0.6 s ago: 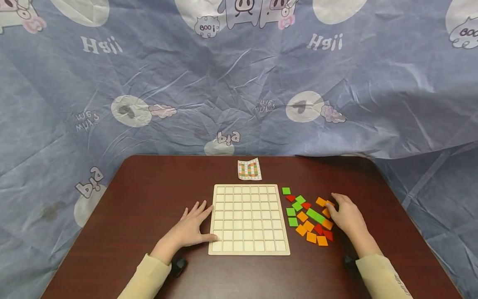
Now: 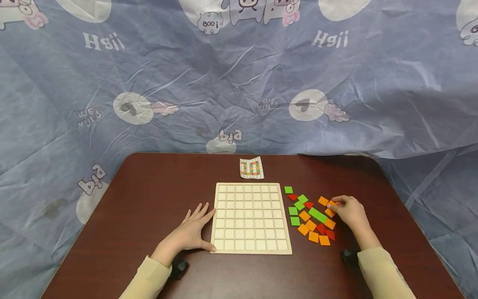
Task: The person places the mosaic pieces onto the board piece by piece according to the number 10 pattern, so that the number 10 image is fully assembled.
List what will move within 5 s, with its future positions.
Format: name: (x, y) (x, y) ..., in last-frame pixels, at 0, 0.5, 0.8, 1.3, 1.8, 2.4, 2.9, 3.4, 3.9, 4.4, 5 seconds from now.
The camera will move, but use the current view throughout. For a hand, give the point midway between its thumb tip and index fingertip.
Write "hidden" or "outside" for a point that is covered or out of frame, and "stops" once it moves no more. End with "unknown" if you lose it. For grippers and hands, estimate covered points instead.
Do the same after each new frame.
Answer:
orange square tile: (332, 204) (334, 201) (319, 192) (253, 190) (226, 191) (222, 196) stops
right hand: (337, 205) (339, 204) (322, 193) (259, 189) (231, 190) (227, 194) (227, 195) (237, 188) (301, 185) (322, 212) (326, 218)

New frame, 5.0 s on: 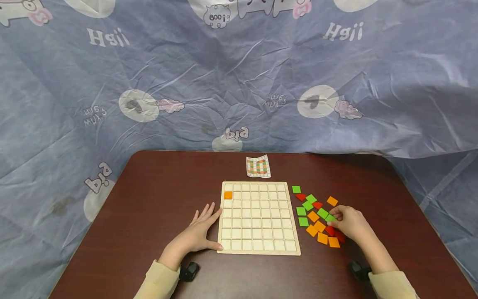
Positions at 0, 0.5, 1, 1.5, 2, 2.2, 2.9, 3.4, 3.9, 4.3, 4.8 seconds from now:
green square tile: (331, 218) (330, 218) (299, 196) (262, 185) (240, 191) (237, 194) stops
right hand: (335, 219) (334, 219) (305, 197) (268, 184) (245, 189) (242, 191) (241, 194) (244, 190) (276, 180) (321, 184) (344, 204)

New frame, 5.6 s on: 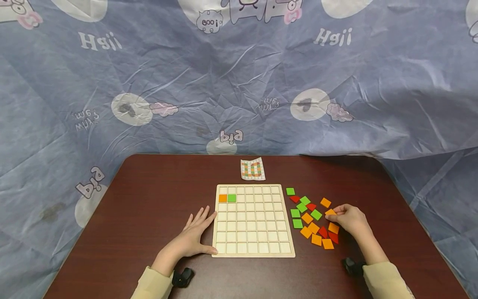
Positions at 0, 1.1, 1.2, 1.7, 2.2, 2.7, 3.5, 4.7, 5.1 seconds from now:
orange square tile: (330, 213) (283, 189) (276, 189) (244, 193) (234, 202) (232, 206) stops
right hand: (338, 216) (288, 190) (281, 190) (250, 194) (237, 201) (236, 206) (245, 197) (333, 200) (331, 202)

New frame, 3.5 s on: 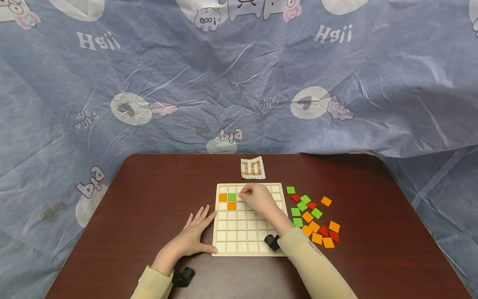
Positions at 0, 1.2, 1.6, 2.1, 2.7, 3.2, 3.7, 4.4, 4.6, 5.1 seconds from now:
orange square tile: (326, 201) (326, 202) (326, 201) (328, 200) (307, 192) (270, 196) (241, 208) (232, 216) stops
right hand: (245, 196) (334, 199) (332, 201) (330, 204) (309, 193) (274, 198) (246, 207) (237, 215) stops

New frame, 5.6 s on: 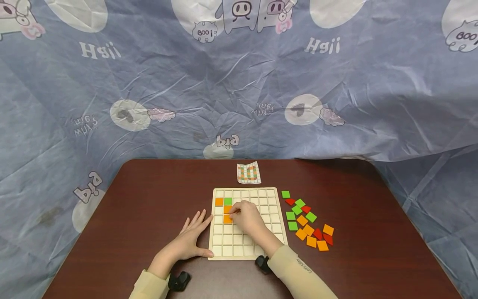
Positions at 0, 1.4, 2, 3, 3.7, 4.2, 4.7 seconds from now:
green square tile: (311, 217) (311, 217) (311, 218) (299, 205) (252, 212) (230, 221) (226, 228)
right hand: (234, 216) (314, 205) (318, 219) (306, 211) (259, 213) (236, 221) (231, 227)

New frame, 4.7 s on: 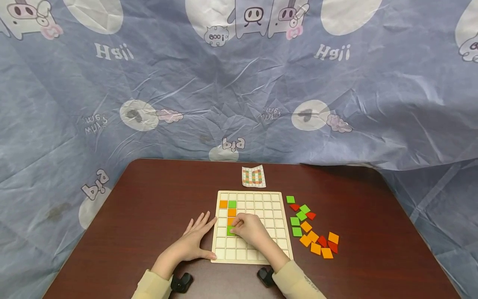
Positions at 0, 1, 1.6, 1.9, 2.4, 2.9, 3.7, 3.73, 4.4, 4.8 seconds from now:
green square tile: (305, 209) (305, 209) (305, 209) (305, 209) (305, 209) (305, 209) (297, 202) (295, 202) (246, 223) (233, 235)
right hand: (236, 229) (237, 232) (274, 205) (303, 203) (312, 210) (312, 213) (304, 205) (302, 205) (251, 223) (238, 234)

